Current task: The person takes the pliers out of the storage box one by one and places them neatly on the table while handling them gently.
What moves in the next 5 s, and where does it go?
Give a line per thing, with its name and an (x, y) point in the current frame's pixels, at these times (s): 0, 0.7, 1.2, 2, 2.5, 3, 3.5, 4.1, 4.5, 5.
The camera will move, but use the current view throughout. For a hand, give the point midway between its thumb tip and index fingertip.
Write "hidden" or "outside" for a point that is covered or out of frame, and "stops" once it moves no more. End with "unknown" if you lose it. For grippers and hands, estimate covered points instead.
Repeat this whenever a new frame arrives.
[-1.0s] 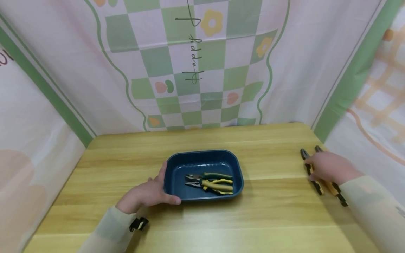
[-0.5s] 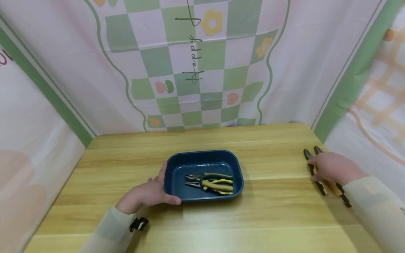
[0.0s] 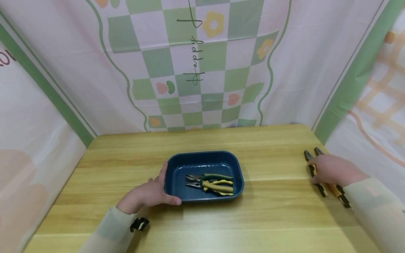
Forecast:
green and yellow pliers: (211, 181) (211, 181) (211, 181) (211, 181) (207, 178) (206, 177) (205, 168) (213, 161) (229, 151) (248, 148)
right hand: (317, 172) (265, 146) (224, 152) (220, 176) (221, 175) (221, 173) (219, 171) (225, 167) (238, 156) (260, 154)

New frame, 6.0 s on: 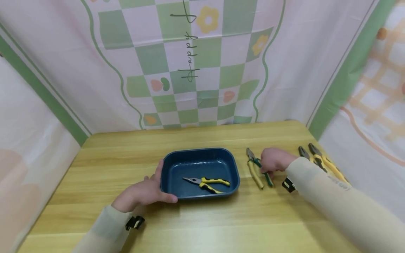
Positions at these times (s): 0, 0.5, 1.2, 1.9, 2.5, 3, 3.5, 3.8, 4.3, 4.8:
green and yellow pliers: (258, 167) (257, 166) (261, 167) (282, 168) (291, 169) (296, 169) (296, 169) (295, 169) (293, 166) (293, 166)
right hand: (272, 170) (264, 164) (262, 169) (283, 168) (292, 167) (297, 169) (298, 168) (294, 166) (265, 148) (228, 168)

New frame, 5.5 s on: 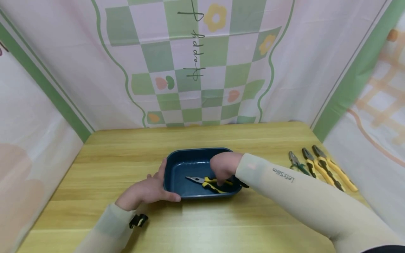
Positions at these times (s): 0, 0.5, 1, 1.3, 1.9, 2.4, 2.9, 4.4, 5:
yellow and black needle-nose pliers: (209, 183) (209, 182) (206, 179) (203, 177) (200, 172) (203, 172) (207, 165) (267, 164) (267, 165)
right hand: (228, 182) (229, 180) (223, 173) (217, 171) (215, 171) (216, 168) (225, 165) (283, 168) (273, 161)

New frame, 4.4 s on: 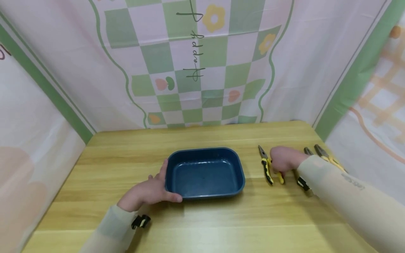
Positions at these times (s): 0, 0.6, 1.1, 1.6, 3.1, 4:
yellow and black needle-nose pliers: (268, 164) (269, 165) (271, 166) (274, 168) (286, 172) (287, 173)
right hand: (285, 168) (274, 161) (276, 163) (280, 166) (289, 178) (287, 171)

